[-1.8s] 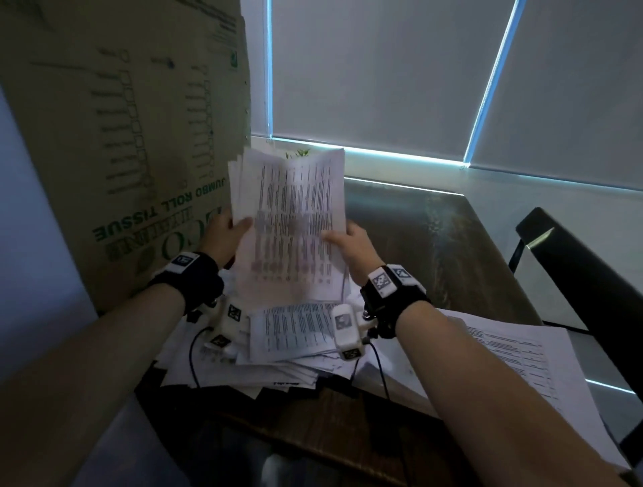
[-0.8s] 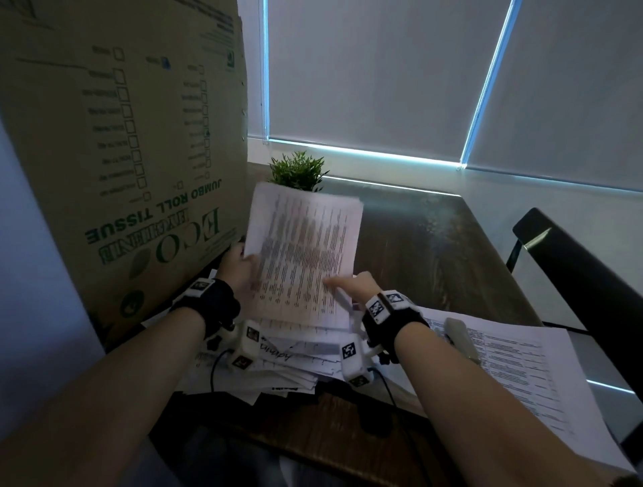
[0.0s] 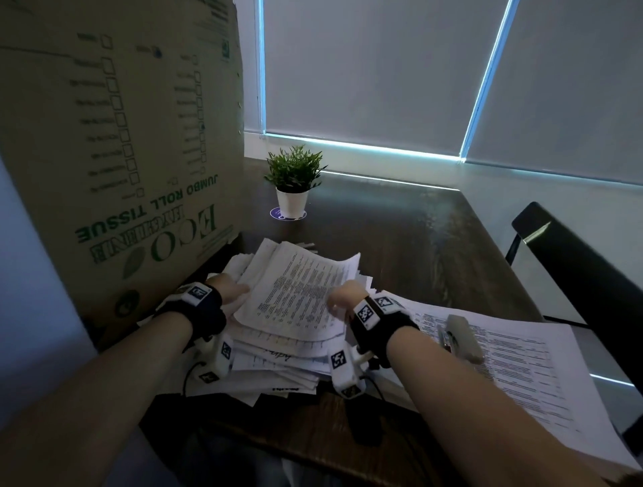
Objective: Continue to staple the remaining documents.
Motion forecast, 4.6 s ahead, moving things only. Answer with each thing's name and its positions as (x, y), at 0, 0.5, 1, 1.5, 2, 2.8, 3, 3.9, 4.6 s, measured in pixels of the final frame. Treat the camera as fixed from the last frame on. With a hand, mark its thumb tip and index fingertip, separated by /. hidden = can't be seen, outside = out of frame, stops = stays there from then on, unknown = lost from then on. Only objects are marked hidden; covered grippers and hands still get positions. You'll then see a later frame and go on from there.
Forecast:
sheaf of printed table sheets: (296, 289) (293, 282) (285, 300) (302, 242) (320, 254) (343, 174) (418, 196) (480, 244) (480, 241)
left hand: (248, 285)/(230, 283) (263, 285)/(259, 265) (258, 279)/(263, 285) (261, 225)/(259, 217) (271, 231)/(261, 220) (308, 173)/(302, 187) (388, 207)/(381, 205) (428, 229)/(431, 213) (435, 220)/(446, 186)
right hand: (329, 298)/(332, 298) (317, 310)/(323, 306) (296, 290)/(306, 294) (333, 245)/(335, 236) (335, 266)/(338, 257) (391, 220)/(402, 228) (461, 227)/(458, 225) (528, 241)/(520, 239) (533, 227)/(555, 192)

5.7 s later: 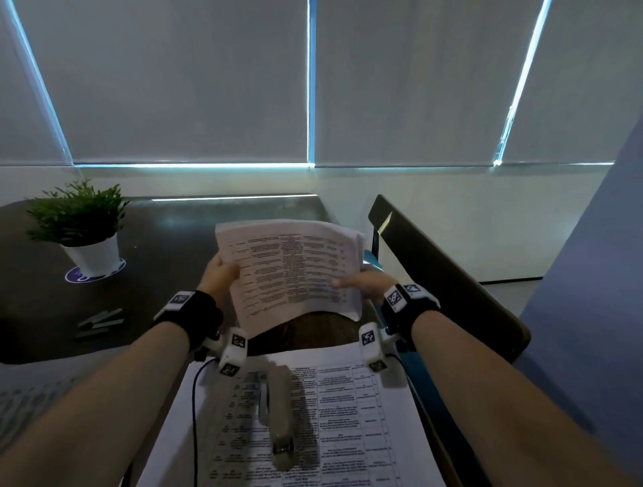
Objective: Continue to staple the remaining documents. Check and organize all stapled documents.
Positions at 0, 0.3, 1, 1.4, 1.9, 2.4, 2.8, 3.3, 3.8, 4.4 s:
sheaf of printed table sheets: (291, 273) (297, 249) (296, 269) (292, 268) (298, 269) (295, 268) (291, 272) (294, 266) (300, 259) (290, 217)
left hand: (237, 270)/(244, 254) (240, 258)/(241, 239) (247, 261)/(253, 248) (243, 261)/(247, 251) (242, 264)/(250, 248) (237, 253)/(239, 218) (235, 255)/(234, 223) (235, 237)/(242, 229) (242, 255)/(235, 250) (259, 234)/(258, 221)
right hand: (333, 280)/(332, 267) (337, 255)/(341, 249) (362, 225)/(361, 227) (350, 225)/(355, 216) (335, 251)/(340, 255) (348, 239)/(349, 204) (348, 237)/(344, 204) (341, 254)/(343, 247) (348, 243)/(349, 239) (331, 248)/(332, 240)

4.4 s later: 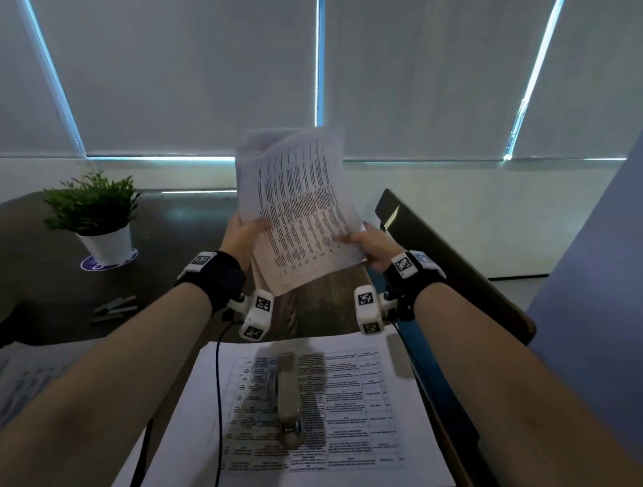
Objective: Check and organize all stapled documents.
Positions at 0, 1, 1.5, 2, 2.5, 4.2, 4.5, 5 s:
sheaf of printed table sheets: (298, 209) (315, 244) (315, 253) (317, 256) (318, 256) (288, 271) (306, 293) (306, 293)
second sheaf of printed table sheets: (35, 382) (35, 382) (35, 382) (35, 382) (35, 382) (35, 382) (35, 382) outside
left hand: (268, 225)/(267, 212) (282, 231)/(286, 225) (283, 237)/(297, 231) (290, 240)/(297, 239) (285, 242)/(292, 239) (172, 301)/(170, 300) (32, 369)/(17, 361) outside
right hand: (339, 240)/(339, 232) (332, 231)/(336, 226) (329, 225)/(324, 194) (316, 220)/(306, 192) (311, 225)/(303, 203) (300, 271)/(307, 259) (136, 348)/(152, 351) (94, 413)/(120, 400)

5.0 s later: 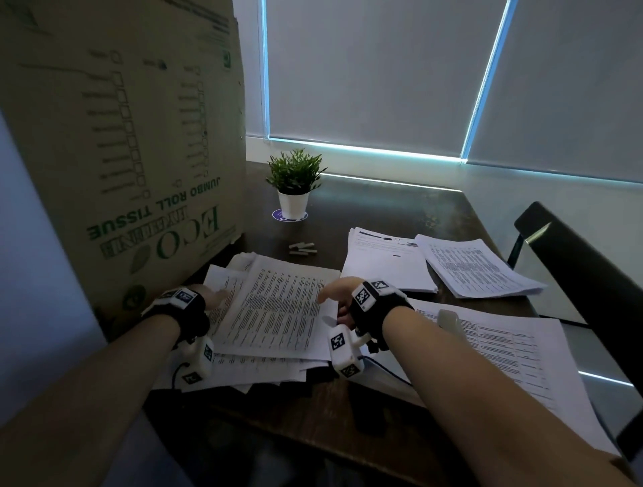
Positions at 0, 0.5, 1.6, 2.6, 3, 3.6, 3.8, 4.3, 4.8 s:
second sheaf of printed table sheets: (276, 309) (274, 314) (308, 238) (293, 221) (287, 237) (282, 247) (281, 245) (288, 248) (358, 195)
left hand: (238, 278)/(196, 291) (247, 298)/(238, 296) (277, 203)/(273, 206) (245, 213)/(245, 206) (232, 232)/(226, 207) (245, 234)/(237, 220) (241, 230)/(245, 224) (240, 244)/(244, 237) (306, 203)/(306, 190)
right hand: (318, 303)/(327, 302) (307, 314)/(304, 303) (319, 235)/(322, 223) (345, 241)/(347, 227) (332, 231)/(342, 220) (298, 228)/(284, 184) (287, 226)/(279, 199) (332, 255)/(336, 248) (420, 200)/(411, 195)

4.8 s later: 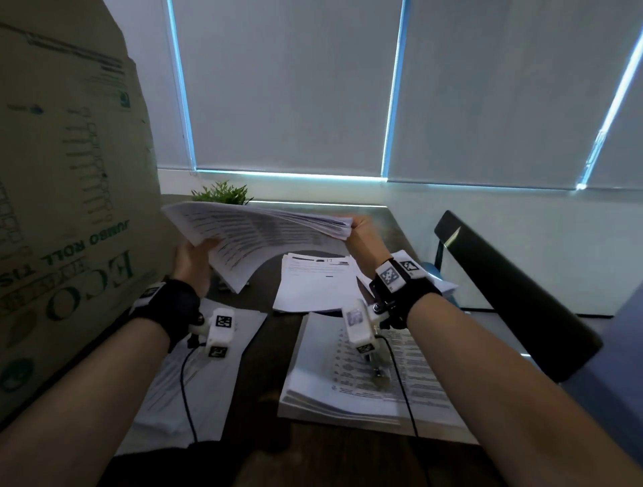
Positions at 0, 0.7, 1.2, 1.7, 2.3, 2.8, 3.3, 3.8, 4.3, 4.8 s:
second sheaf of printed table sheets: (259, 233) (329, 222) (314, 286) stops
third sheaf of printed table sheets: (196, 377) (196, 377) (196, 377) (186, 360) (187, 280) (220, 268) (247, 283) (272, 277) (275, 270) (295, 230)
left hand: (223, 240)/(222, 227) (305, 243)/(294, 234) (278, 276)/(274, 280) (142, 330)/(128, 339) (158, 258)/(147, 244) (180, 266)/(179, 253) (210, 270)/(222, 258) (237, 258)/(249, 255) (239, 253)/(249, 254) (261, 217)/(272, 210)
right hand: (332, 226)/(324, 222) (338, 253)/(334, 263) (349, 275)/(355, 282) (245, 338)/(256, 343) (243, 275)/(249, 276) (247, 272)/(253, 261) (286, 240)/(311, 216) (302, 219)/(311, 196) (297, 217)/(304, 186) (304, 193)/(324, 147)

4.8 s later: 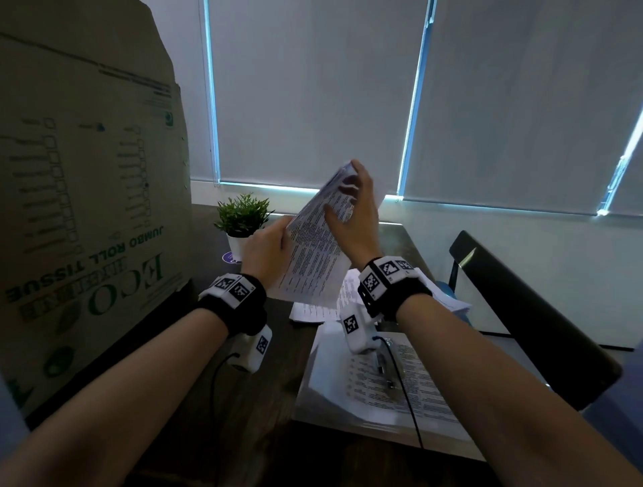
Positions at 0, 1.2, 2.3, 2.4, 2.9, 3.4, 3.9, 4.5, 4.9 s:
third sheaf of printed table sheets: (320, 241) (431, 255) (418, 250) (417, 250) (406, 252) (360, 247) (277, 251) (349, 247) (411, 251)
thin set of printed sheets: hidden hidden hidden hidden hidden hidden (355, 251) (369, 294) (369, 294)
left hand: (286, 228)/(296, 223) (394, 238)/(403, 242) (378, 235)/(386, 241) (375, 236)/(385, 241) (363, 238)/(372, 241) (335, 255)/(332, 247) (276, 274)/(271, 261) (311, 258)/(314, 242) (366, 245)/(379, 236)
right hand: (326, 208)/(347, 167) (449, 206)/(462, 173) (451, 198)/(455, 167) (450, 198)/(452, 174) (447, 210)/(454, 202) (408, 273)/(405, 275) (374, 281)/(372, 280) (402, 229)/(404, 219) (435, 203)/(462, 180)

